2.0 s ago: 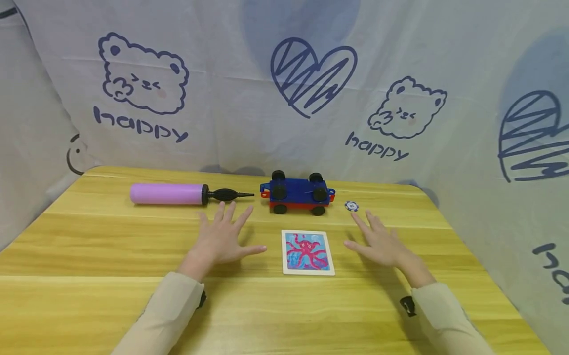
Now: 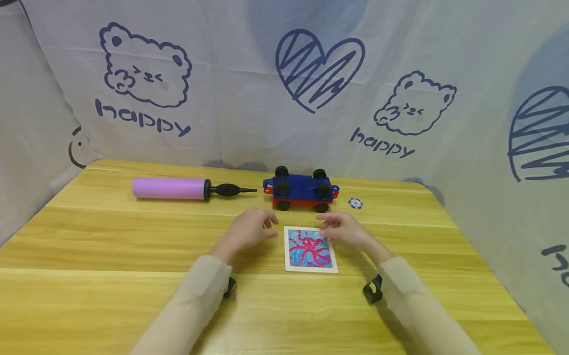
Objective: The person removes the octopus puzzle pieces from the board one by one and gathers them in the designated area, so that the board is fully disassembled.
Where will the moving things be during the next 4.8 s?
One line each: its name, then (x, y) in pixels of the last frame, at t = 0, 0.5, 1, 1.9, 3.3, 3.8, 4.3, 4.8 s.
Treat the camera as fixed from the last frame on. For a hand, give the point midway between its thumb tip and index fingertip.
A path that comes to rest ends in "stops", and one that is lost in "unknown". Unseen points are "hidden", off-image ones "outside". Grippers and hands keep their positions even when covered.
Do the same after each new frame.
left hand: (277, 227) (281, 225) (288, 226) (290, 232) (289, 234) (289, 233) (291, 227) (291, 225)
right hand: (315, 224) (311, 228) (308, 232) stops

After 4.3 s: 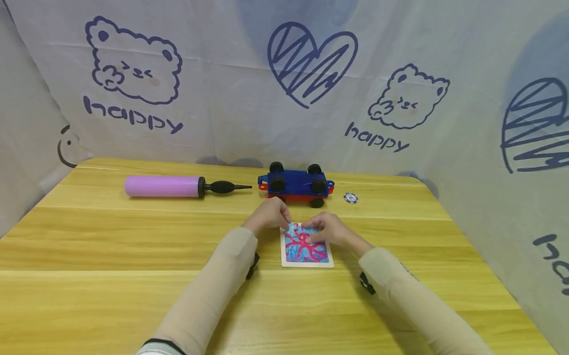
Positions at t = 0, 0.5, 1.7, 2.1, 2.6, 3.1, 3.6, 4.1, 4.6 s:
blue and pink corner puzzle piece: (293, 230) (292, 229) (259, 219) (244, 217) (228, 222) stops
left hand: (287, 224) (287, 221) (255, 209) (240, 208) (227, 212) (223, 213) (223, 211) (227, 209) (235, 207)

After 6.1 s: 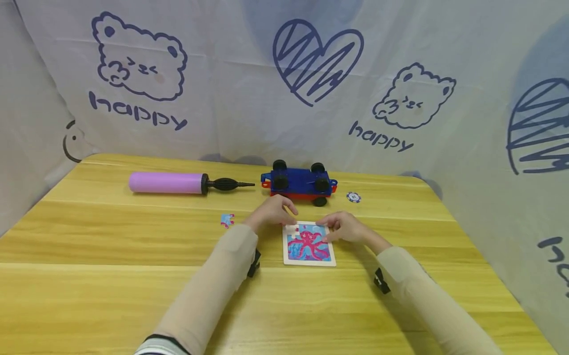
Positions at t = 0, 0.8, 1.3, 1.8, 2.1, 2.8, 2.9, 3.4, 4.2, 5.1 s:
left hand: (294, 217) (298, 226) (298, 228) (297, 229) (298, 229) (300, 223) stops

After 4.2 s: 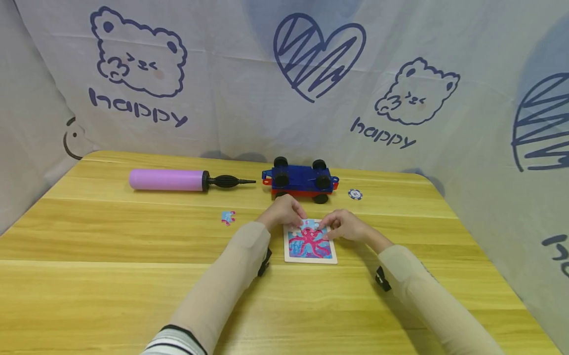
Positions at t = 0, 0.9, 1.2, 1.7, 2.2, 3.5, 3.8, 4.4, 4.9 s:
blue and pink edge puzzle piece: (309, 225) (307, 223) (303, 221) (292, 218) (277, 214) (249, 213) stops
left hand: (301, 220) (301, 218) (297, 216) (286, 211) (272, 208) (245, 206) (243, 208) (244, 207) (254, 206)

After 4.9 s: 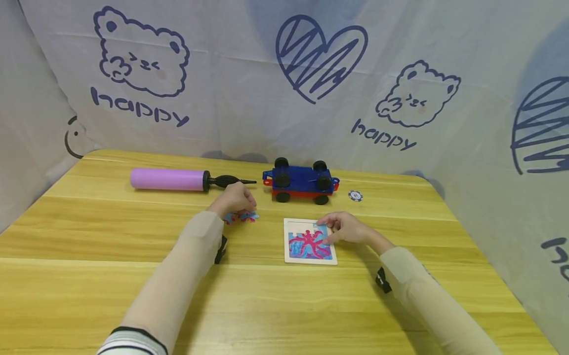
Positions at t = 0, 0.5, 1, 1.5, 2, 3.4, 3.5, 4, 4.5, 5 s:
light blue corner puzzle piece: (320, 228) (320, 228) (320, 228) (320, 228) (320, 228) (322, 226) (321, 226) (322, 226) (319, 224) (307, 221)
left hand: (255, 206) (273, 209) (290, 212) (304, 217) (310, 225) (310, 221) (311, 220) (312, 220) (311, 217) (302, 212)

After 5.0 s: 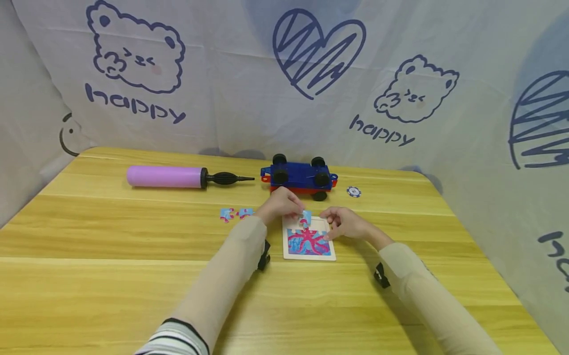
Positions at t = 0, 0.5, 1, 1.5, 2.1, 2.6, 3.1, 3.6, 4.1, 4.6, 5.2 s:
light blue corner puzzle piece: (305, 218) (290, 214) (275, 210) (267, 211) (267, 215) (267, 215) (267, 215) hidden hidden hidden hidden
left hand: (300, 209) (286, 204) (271, 201) (264, 203) (262, 204) (266, 204) (271, 207) (282, 217) (289, 224) (290, 229) (289, 230)
right hand: (319, 224) (318, 225) (318, 224) (318, 225) (318, 224) (318, 225) (316, 226) (312, 229) stops

